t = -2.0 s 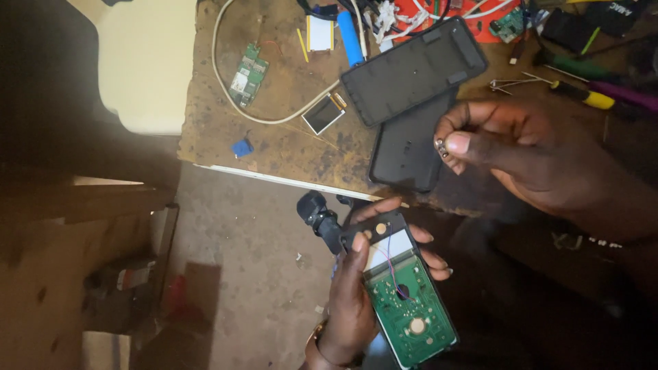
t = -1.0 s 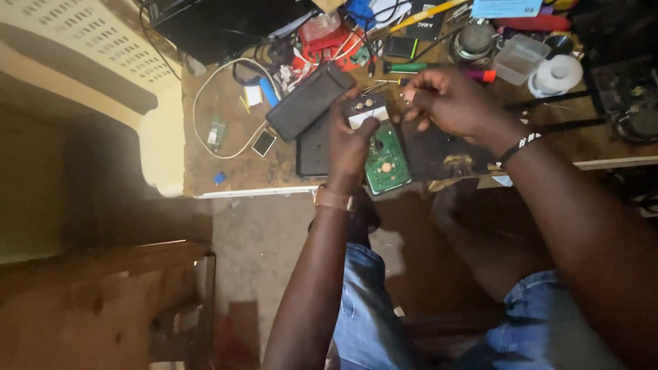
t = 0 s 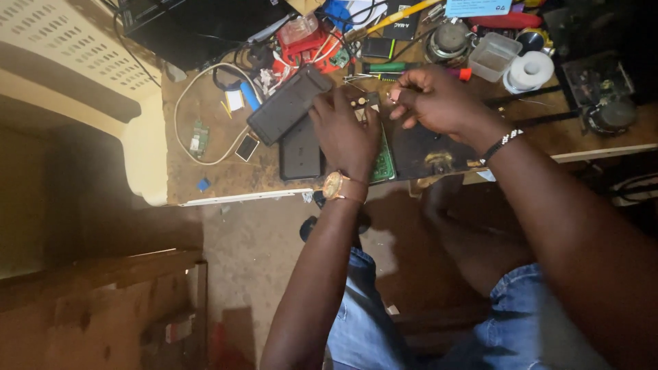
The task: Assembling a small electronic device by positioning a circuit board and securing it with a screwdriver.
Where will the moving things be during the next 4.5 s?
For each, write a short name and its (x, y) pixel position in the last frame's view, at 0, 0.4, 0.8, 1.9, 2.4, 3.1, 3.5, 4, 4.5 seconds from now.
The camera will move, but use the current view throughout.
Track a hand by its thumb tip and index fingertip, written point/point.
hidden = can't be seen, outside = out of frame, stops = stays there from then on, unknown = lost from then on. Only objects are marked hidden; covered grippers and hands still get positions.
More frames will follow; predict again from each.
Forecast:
small metal battery contact: (390, 96) (376, 123) (320, 200) (292, 206) (290, 208) (285, 206) (286, 206) (285, 207) (281, 208)
left hand: (368, 110)/(357, 96) (334, 178)/(320, 154) (321, 207)/(306, 189) (288, 209)/(284, 205) (288, 211)/(285, 205) (282, 214)/(279, 209) (282, 216)/(281, 209) stops
right hand: (391, 92)/(394, 101) (376, 117)/(375, 124) (322, 196)/(323, 204) (301, 211)/(296, 206) (299, 212)/(288, 202) (290, 211)/(285, 203) (294, 212)/(290, 204) (287, 220)/(282, 209) (279, 219)/(277, 213)

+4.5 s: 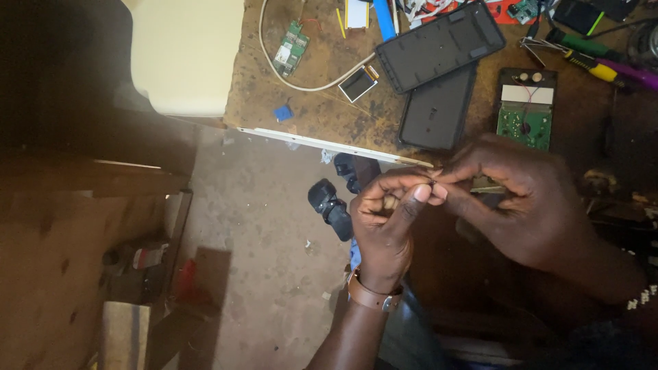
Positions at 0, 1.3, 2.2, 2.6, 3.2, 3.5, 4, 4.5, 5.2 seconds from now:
small metal battery contact: (432, 182) (433, 181) (421, 163) (423, 164) (427, 164) stops
left hand: (425, 187)/(425, 184) (424, 186)/(427, 178) (416, 168)/(413, 169) (418, 174)/(414, 167) (423, 176)/(416, 166) (424, 178)/(416, 169) (427, 178)/(420, 171) (427, 178)/(427, 174) (428, 178)/(427, 175)
right hand: (431, 198)/(434, 189) (445, 192)/(438, 176) (429, 165)/(440, 162) (435, 163)/(437, 157) (433, 172)/(433, 160) (432, 175)/(435, 165) (429, 173)/(433, 172) stops

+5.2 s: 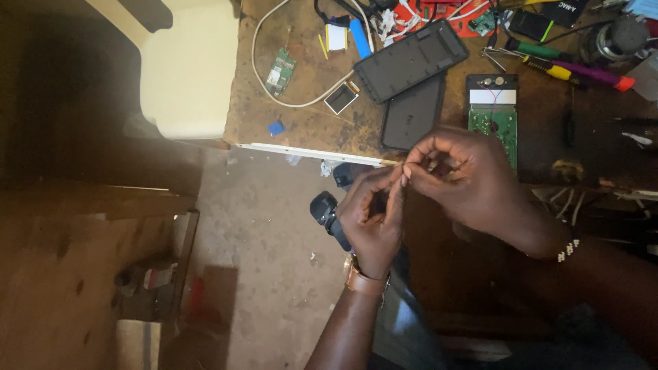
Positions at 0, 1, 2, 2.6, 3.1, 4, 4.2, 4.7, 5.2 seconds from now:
small metal battery contact: (403, 168) (404, 169) hidden hidden hidden (390, 174) hidden hidden hidden
left hand: (402, 177)/(402, 174) (402, 178)/(403, 175) (405, 179)/(408, 167) (396, 180)/(398, 176) (387, 194)/(391, 200) (389, 181)/(393, 182) (394, 179)/(399, 186) (381, 172)/(382, 184) (382, 172)/(384, 179)
right hand: (406, 169)/(409, 173) (405, 171)/(411, 165) (412, 175)/(419, 173) (407, 182)/(421, 179) (399, 196)/(396, 180) (407, 180)/(406, 179) (404, 184)/(401, 177) (558, 86)/(561, 95) (484, 131)/(487, 125)

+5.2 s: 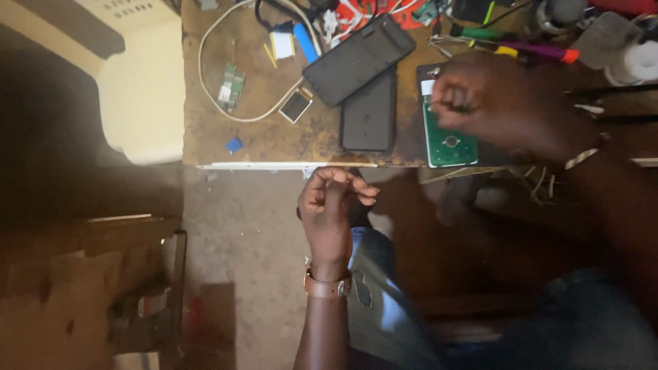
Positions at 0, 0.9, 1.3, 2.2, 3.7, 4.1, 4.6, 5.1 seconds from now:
left hand: (342, 175)/(346, 182) (336, 173)/(342, 176) stops
right hand: (440, 120)/(441, 114) (385, 113)/(377, 102) (384, 121)/(372, 109) (385, 119)/(370, 113) (390, 114)/(379, 112) (382, 117)/(381, 108) (388, 118)/(388, 113) (368, 110)/(369, 106)

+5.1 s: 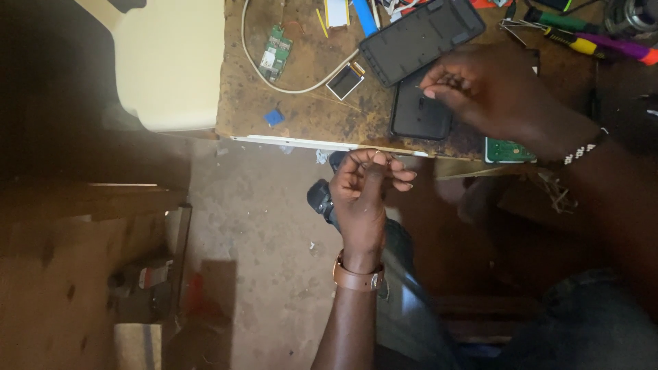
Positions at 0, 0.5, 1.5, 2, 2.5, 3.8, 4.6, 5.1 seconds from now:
right hand: (426, 93)/(424, 89) (419, 147)/(402, 117) (411, 192)/(395, 159) (440, 84)/(440, 80) (405, 103)/(405, 95) (417, 155)/(397, 136) (410, 179)/(388, 173) (418, 130)/(408, 131)

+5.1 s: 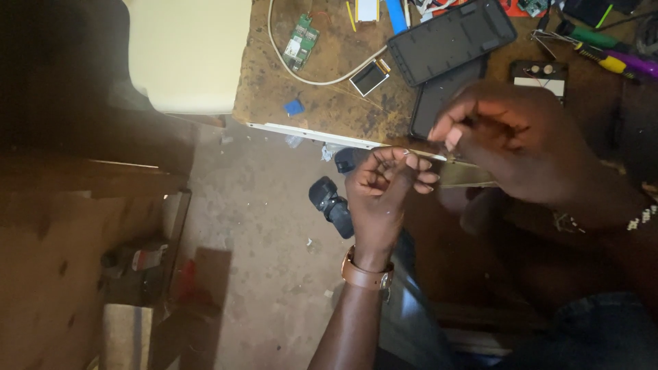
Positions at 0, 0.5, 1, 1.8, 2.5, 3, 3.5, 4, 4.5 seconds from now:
small metal battery contact: (408, 153) (410, 153) (407, 151) (407, 149) (411, 152) (417, 161) (418, 161) (364, 147) (366, 155)
left hand: (411, 158)/(410, 159) (413, 158)/(412, 158) (409, 154)/(410, 156) (408, 156)/(408, 149) (410, 162)/(410, 149) (409, 166)/(412, 156) (413, 170)/(413, 163) (358, 151)/(361, 152) (362, 156)/(371, 163)
right hand: (448, 133)/(438, 133) (431, 140)/(421, 130) (415, 151)/(409, 146) (414, 153)/(408, 146) (416, 159)/(413, 146) (425, 164)/(423, 161) (423, 175)/(411, 170) (522, 69)/(516, 60) (517, 72)/(519, 62)

